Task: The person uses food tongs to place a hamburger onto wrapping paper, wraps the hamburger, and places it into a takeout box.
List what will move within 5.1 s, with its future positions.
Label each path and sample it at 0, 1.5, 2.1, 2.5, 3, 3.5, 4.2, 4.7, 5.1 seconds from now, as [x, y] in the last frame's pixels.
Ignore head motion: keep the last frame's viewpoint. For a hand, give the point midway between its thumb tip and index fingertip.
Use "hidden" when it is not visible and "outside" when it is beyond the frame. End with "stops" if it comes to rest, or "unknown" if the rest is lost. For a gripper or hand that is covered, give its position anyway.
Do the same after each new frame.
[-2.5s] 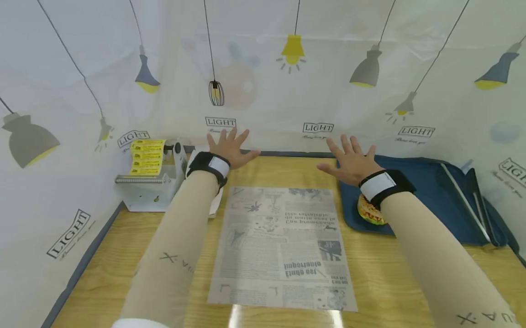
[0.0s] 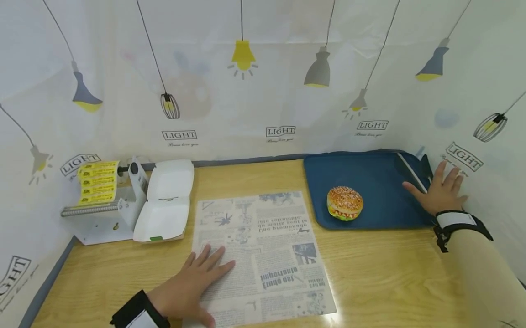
metal food tongs: [419, 176] [392, 185] [385, 209] [385, 211] [384, 212] [379, 208] [295, 234] [298, 233] [328, 207]
sesame bun hamburger: [345, 203] [345, 203] [345, 203] [342, 204] [341, 206] [333, 201] [254, 243] [255, 243] [261, 241]
right hand: [418, 172] [386, 194] [377, 211] [380, 205] [378, 206] [373, 203] [296, 226] [296, 225] [330, 205]

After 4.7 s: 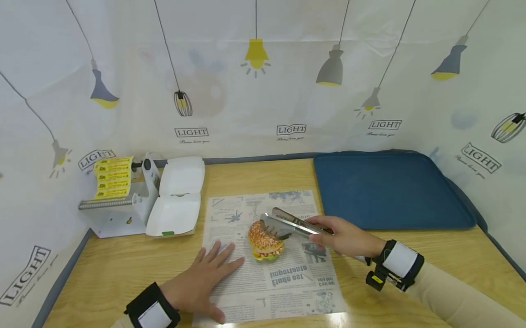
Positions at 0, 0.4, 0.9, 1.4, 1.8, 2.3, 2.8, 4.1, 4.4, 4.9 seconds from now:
metal food tongs: [311, 231] [342, 206] [425, 183] [423, 190] [422, 193] [424, 200] stops
left hand: [239, 283] [241, 283] [241, 282] [242, 282] [241, 283] [241, 283] [253, 286] [270, 188] [273, 197] [275, 200]
right hand: [306, 224] [341, 204] [416, 178] [418, 188] [416, 190] [400, 183] [320, 250] [316, 262] stops

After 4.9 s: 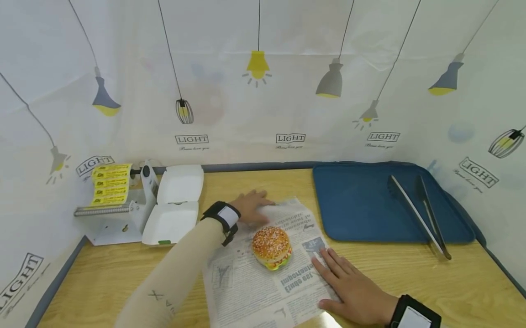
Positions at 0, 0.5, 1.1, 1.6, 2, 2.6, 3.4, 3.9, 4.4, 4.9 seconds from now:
newsprint wrapping paper: [269, 261] [272, 257] [275, 257] [273, 262] [274, 268] [276, 269] [277, 274] stops
left hand: [274, 209] [276, 192] [272, 196] [264, 215] [265, 233] [268, 255] [277, 256] stops
right hand: [313, 274] [316, 270] [322, 265] [323, 268] [324, 265] [324, 264] [298, 292] [295, 291] [305, 293] [307, 297]

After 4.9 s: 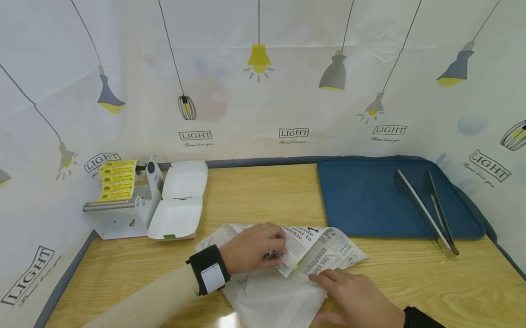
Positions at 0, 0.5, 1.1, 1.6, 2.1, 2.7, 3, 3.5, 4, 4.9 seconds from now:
newsprint wrapping paper: [282, 269] [285, 268] [286, 268] [289, 267] [288, 267] [288, 265] [293, 255] [288, 255] [287, 257] [289, 264]
left hand: [282, 254] [286, 254] [287, 255] [288, 253] [289, 252] [289, 253] [288, 253] [289, 233] [287, 226] [288, 226]
right hand: [309, 292] [318, 269] [310, 291] [296, 318] [286, 318] [287, 306] [294, 268] [298, 228] [294, 222] [300, 245]

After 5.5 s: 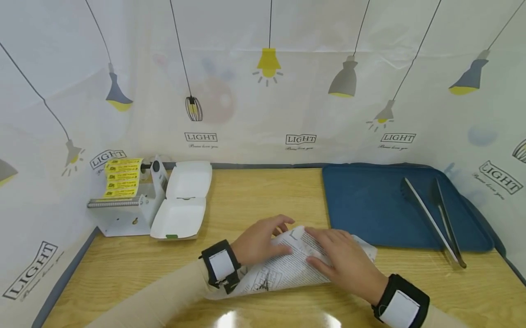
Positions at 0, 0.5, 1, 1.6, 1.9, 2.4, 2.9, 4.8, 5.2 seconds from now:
newsprint wrapping paper: [292, 264] [292, 261] [295, 265] [296, 264] [297, 264] [302, 263] [302, 264] [306, 271] [305, 271]
left hand: [293, 231] [291, 223] [297, 241] [296, 246] [297, 253] [298, 258] [304, 255] [308, 261] [308, 262]
right hand: [304, 242] [307, 255] [307, 256] [307, 255] [307, 256] [347, 232] [370, 252] [338, 260] [332, 249]

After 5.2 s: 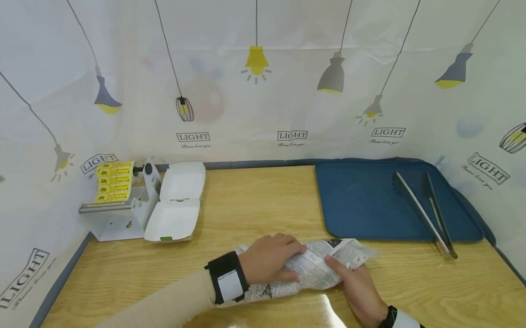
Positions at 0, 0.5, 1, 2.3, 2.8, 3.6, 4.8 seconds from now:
newsprint wrapping paper: [299, 268] [294, 270] [282, 276] [279, 278] [281, 278] [285, 275] [285, 273]
left hand: [302, 259] [302, 258] [296, 264] [305, 264] [279, 260] [294, 260] [285, 266]
right hand: [326, 245] [322, 249] [312, 254] [307, 252] [307, 248] [319, 273] [324, 283]

